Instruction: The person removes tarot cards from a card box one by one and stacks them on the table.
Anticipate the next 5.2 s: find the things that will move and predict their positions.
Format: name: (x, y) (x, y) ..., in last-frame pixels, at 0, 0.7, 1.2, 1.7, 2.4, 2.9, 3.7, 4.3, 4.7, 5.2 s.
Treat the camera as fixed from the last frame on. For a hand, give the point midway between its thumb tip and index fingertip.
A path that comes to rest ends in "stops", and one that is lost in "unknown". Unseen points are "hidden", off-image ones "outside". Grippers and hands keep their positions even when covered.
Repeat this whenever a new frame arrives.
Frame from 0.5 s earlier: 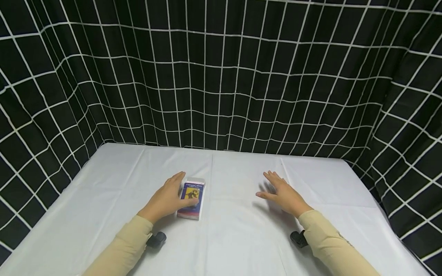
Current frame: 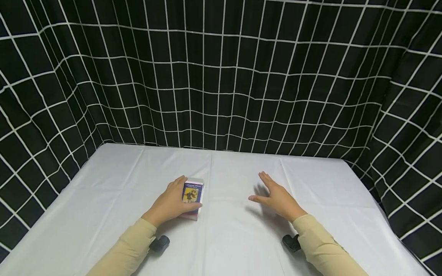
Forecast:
purple tarot card box: (192, 199) (193, 198) (194, 195) (196, 196) (196, 197) (198, 196) (206, 199) (210, 199) (213, 200) (214, 198)
left hand: (205, 185) (206, 191) (206, 192) (204, 192) (204, 193) (206, 192) (215, 193) (219, 193) stops
right hand: (261, 180) (252, 182) (246, 188) (245, 187) (242, 188) (240, 190) (238, 190) (237, 193) stops

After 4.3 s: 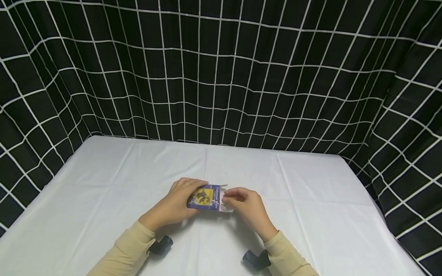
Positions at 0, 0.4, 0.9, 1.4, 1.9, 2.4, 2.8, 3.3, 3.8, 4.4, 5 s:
purple tarot card box: (204, 197) (208, 198) (209, 197) (206, 196) (207, 196) (204, 196) (203, 195) (201, 193) (200, 190) stops
tarot card with red-robed figure: hidden hidden (227, 198) (227, 196) (229, 198) (230, 199) (231, 197) (231, 196) (234, 193) (241, 190) (243, 184)
left hand: (215, 191) (217, 191) (218, 191) (216, 190) (218, 191) (215, 189) (213, 188) (212, 187) (210, 185) stops
right hand: (234, 192) (235, 190) (237, 191) (240, 188) (242, 186) (245, 185) (249, 184) (253, 183) (256, 180) (263, 178) (266, 175)

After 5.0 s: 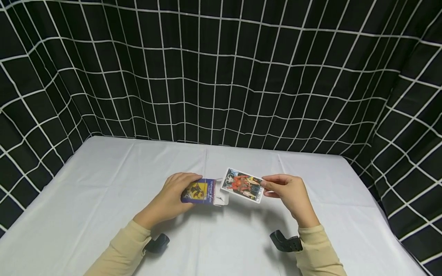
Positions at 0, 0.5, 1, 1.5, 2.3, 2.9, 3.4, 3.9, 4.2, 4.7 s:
tarot card with red-robed figure: (243, 186) (244, 183) (248, 180) (252, 182) (255, 181) (254, 183) (252, 186) (250, 187) stops
right hand: (267, 176) (269, 177) (272, 177) (276, 183) (272, 188) (271, 190) (267, 193) (266, 193) stops

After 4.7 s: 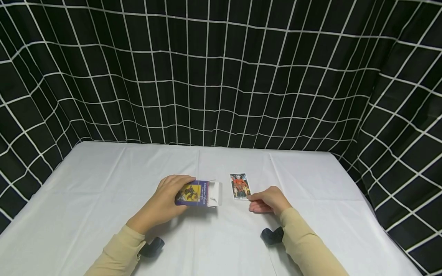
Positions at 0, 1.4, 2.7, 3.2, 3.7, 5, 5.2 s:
right hand: (256, 194) (256, 196) (231, 185) (227, 187) (227, 187) (231, 183) (231, 183)

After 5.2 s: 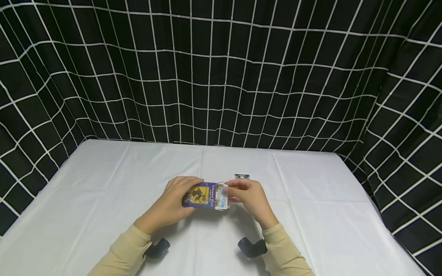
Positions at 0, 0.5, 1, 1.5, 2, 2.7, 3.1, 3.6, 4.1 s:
tarot card with white-robed figure: (222, 196) (224, 196) (227, 198) (229, 197) (229, 198) (236, 201) (239, 198) (243, 192) (246, 190)
right hand: (234, 183) (240, 182) (245, 186) (250, 184) (252, 186) (260, 189) (263, 189) (268, 187) (271, 189)

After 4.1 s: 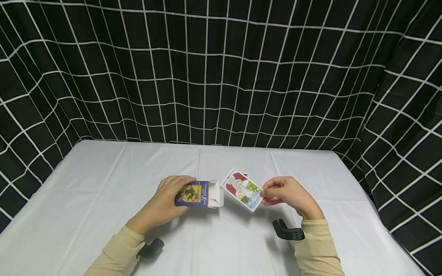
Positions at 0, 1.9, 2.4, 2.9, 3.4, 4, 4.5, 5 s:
tarot card with white-robed figure: (243, 189) (242, 185) (242, 186) (241, 186) (241, 186) (241, 187) (240, 181) (240, 181)
right hand: (268, 188) (257, 190) (257, 194) (257, 195) (257, 195) (257, 195) (251, 179) (236, 184)

